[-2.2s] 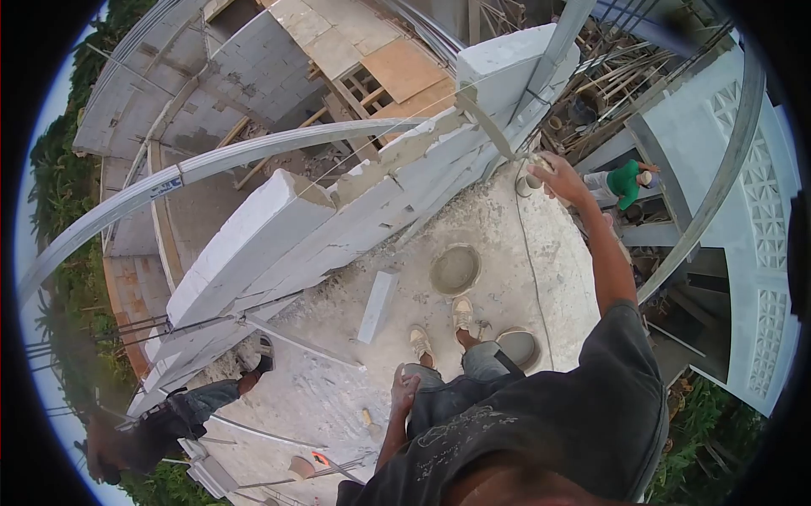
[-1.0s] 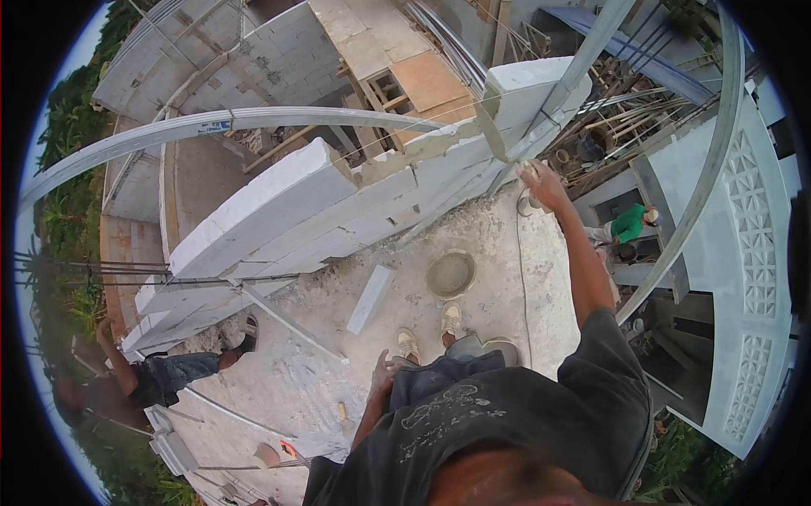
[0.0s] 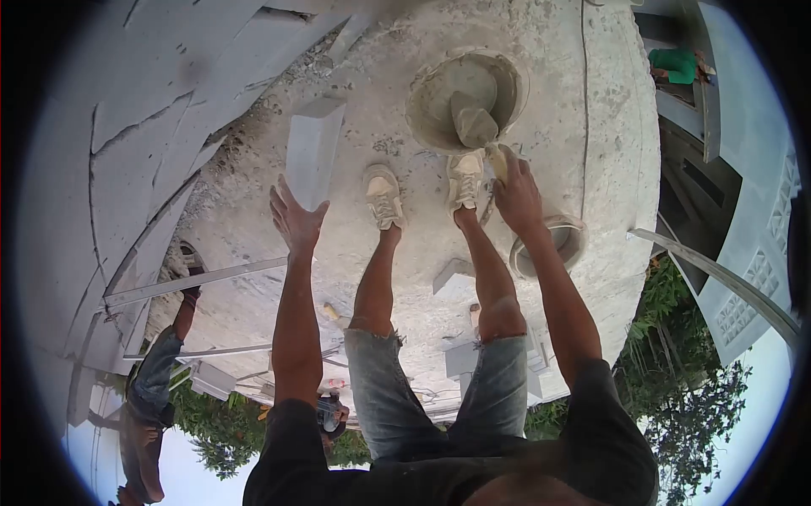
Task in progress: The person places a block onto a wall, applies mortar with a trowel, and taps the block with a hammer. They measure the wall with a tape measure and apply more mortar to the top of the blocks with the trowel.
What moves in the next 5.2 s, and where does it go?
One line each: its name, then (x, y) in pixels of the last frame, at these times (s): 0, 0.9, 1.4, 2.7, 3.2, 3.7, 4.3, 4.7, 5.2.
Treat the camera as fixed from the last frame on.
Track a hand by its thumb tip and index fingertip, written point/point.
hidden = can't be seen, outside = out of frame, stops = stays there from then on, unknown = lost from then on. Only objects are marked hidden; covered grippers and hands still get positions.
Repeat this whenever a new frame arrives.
white lightweight concrete block: (314, 152) (326, 199) hidden hidden hidden hidden hidden hidden hidden
left hand: (323, 205)/(280, 177) (312, 260)/(272, 225) unknown
right hand: (496, 184)/(506, 149) (501, 412)/(518, 379) unknown

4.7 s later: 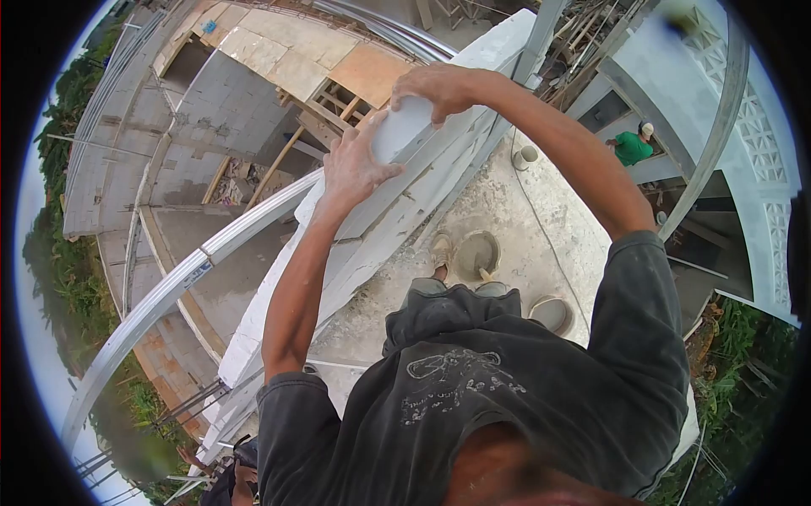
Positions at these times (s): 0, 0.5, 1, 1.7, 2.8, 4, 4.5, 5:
white lightweight concrete block: (399, 139) (404, 138) (400, 143) (383, 164) stops
claw hammer: hidden hidden hidden hidden hidden (516, 316) (520, 337) (448, 205)
left hand: (401, 171)/(382, 115) (405, 174)/(385, 121) (392, 192)/(364, 134) (339, 243)/(315, 207) (356, 243)/(329, 209) (306, 235)/(270, 213) (350, 250)/(319, 215) (343, 249)/(314, 211)
right hand: (441, 123)/(400, 107) (440, 129)/(404, 115) (441, 129)/(404, 112) (428, 127)/(390, 129) (508, 312)/(521, 284) (508, 330)/(514, 332) (516, 346)/(516, 343) (439, 217)/(430, 224)

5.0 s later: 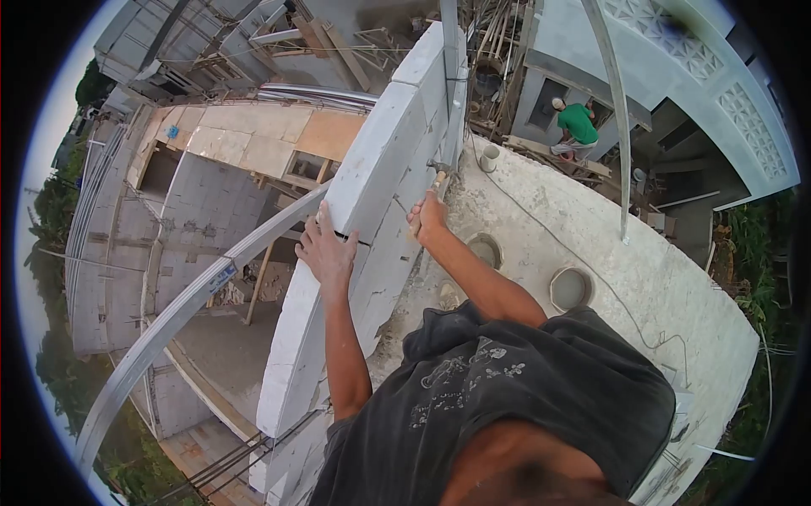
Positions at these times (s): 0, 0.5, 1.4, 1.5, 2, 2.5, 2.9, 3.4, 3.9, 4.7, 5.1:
claw hammer: (432, 190) (404, 124) (429, 181) (423, 170) (433, 140) (357, 183) (355, 192) (365, 189) (330, 123) (341, 182) (352, 179)
right hand: (427, 190)/(421, 199) (413, 169)/(420, 147) (422, 175)/(419, 178) (420, 176)/(418, 180) (426, 169)/(435, 159) (392, 203)/(380, 173) (396, 217)/(380, 186) (398, 211)/(388, 185) (360, 163)/(344, 121) (386, 206)/(364, 177) (392, 203)/(371, 173)

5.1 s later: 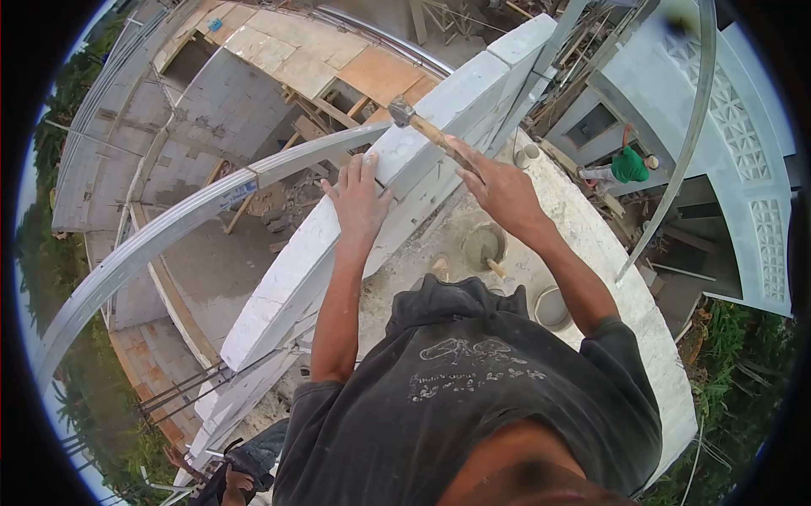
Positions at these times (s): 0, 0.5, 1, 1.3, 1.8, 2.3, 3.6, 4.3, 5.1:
claw hammer: (432, 135) (418, 133) (428, 158) (455, 105) (472, 115) (542, 92) (422, 122) (422, 157) (520, 235)
left hand: (388, 192)/(371, 156) (389, 195)/(352, 147) (389, 192)/(354, 145) (399, 190)/(372, 143) (415, 171)/(402, 127) (414, 172)/(403, 126) (394, 186)/(366, 150) (394, 185)/(365, 148) (413, 227)/(388, 187)
right hand: (466, 178)/(455, 138) (449, 195)/(439, 153) (458, 196)/(447, 159) (480, 159)/(478, 118) (486, 154)/(491, 124) (536, 131)/(555, 110) (449, 174)/(443, 136) (450, 197)/(444, 160) (521, 263)/(524, 262)

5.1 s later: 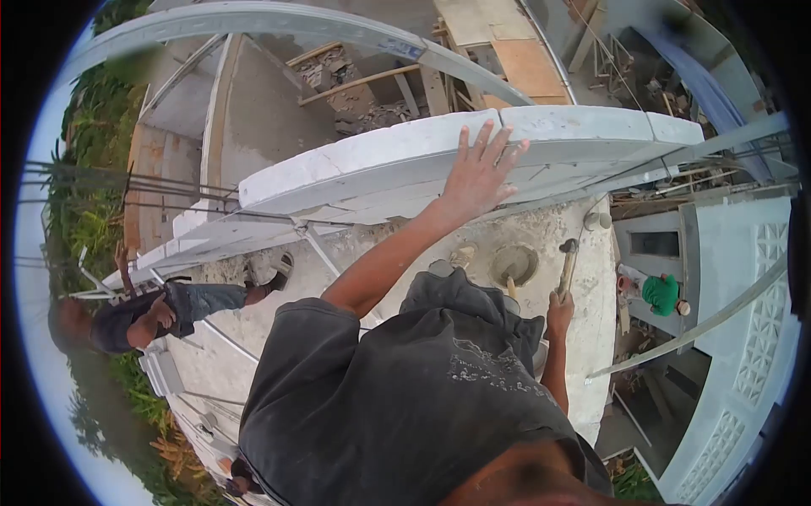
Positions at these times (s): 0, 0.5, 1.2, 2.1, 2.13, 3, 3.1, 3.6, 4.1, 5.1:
wooden-handled trowel: (511, 282) (511, 282) (511, 282) (511, 282) (511, 282) (511, 282) (511, 282) (487, 315) (428, 356) (288, 373)
claw hammer: (566, 272) (494, 309) (394, 351) hidden hidden (400, 440) (401, 438) (441, 463) (446, 451) (371, 476)
bucket of mortar: (513, 264) (513, 264) (513, 264) (513, 264) (513, 264) (513, 264) (510, 265) (490, 301) (426, 342) (289, 359)
left hand: (512, 193)/(523, 145) (439, 363)/(442, 362) (387, 392)/(405, 383) (415, 463)/(413, 463) (418, 462)/(417, 461) (407, 446)/(400, 450) (409, 445)/(403, 450) (447, 467)/(448, 472) (447, 466)/(449, 471) (357, 484)/(364, 488)
right hand: (552, 295)/(553, 296) (544, 367)/(540, 368) (411, 413)/(396, 390) (504, 404)/(504, 395) (507, 403)/(506, 394) (527, 258)/(545, 249) (524, 254)/(534, 250) (495, 299)/(500, 287) (408, 340)/(415, 333) (260, 368)/(263, 360)

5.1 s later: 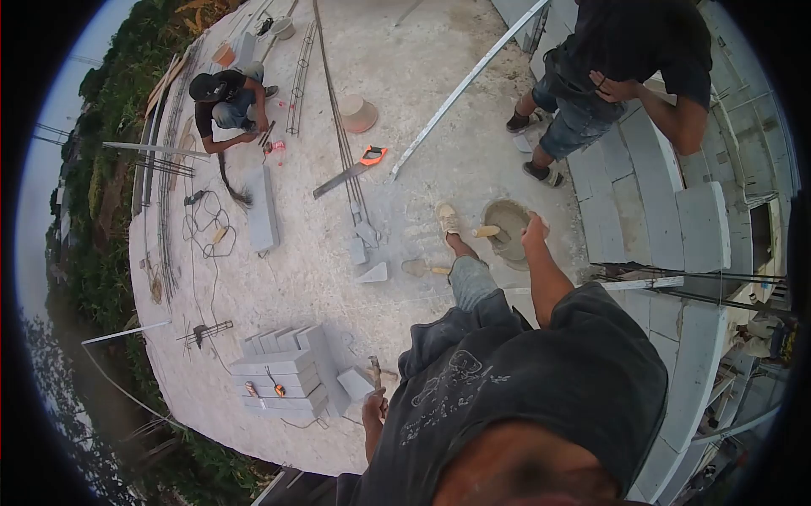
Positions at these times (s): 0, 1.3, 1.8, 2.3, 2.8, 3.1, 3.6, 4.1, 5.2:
wooden-handled trowel: (494, 231) (454, 144) (466, 145) stops
claw hammer: (378, 379) (304, 184) (319, 201) (387, 138) (424, 95) stops
bucket of mortar: (512, 233) (465, 137) stops
left hand: (382, 387)/(384, 401) (302, 188)/(299, 197) (315, 202)/(311, 212) (382, 104)/(377, 103) (362, 141)/(363, 144) (388, 99)/(387, 101) (369, 129)/(370, 128) (409, 78)/(405, 77) (381, 105)/(383, 101)
right hand: (528, 213)/(535, 217) (462, 115)/(470, 112) (468, 117)/(474, 108) (431, 187)/(441, 205) (428, 159)/(423, 171) (438, 131)/(440, 127) (450, 210)/(444, 217) (447, 178)/(447, 188) (464, 128)/(459, 132)

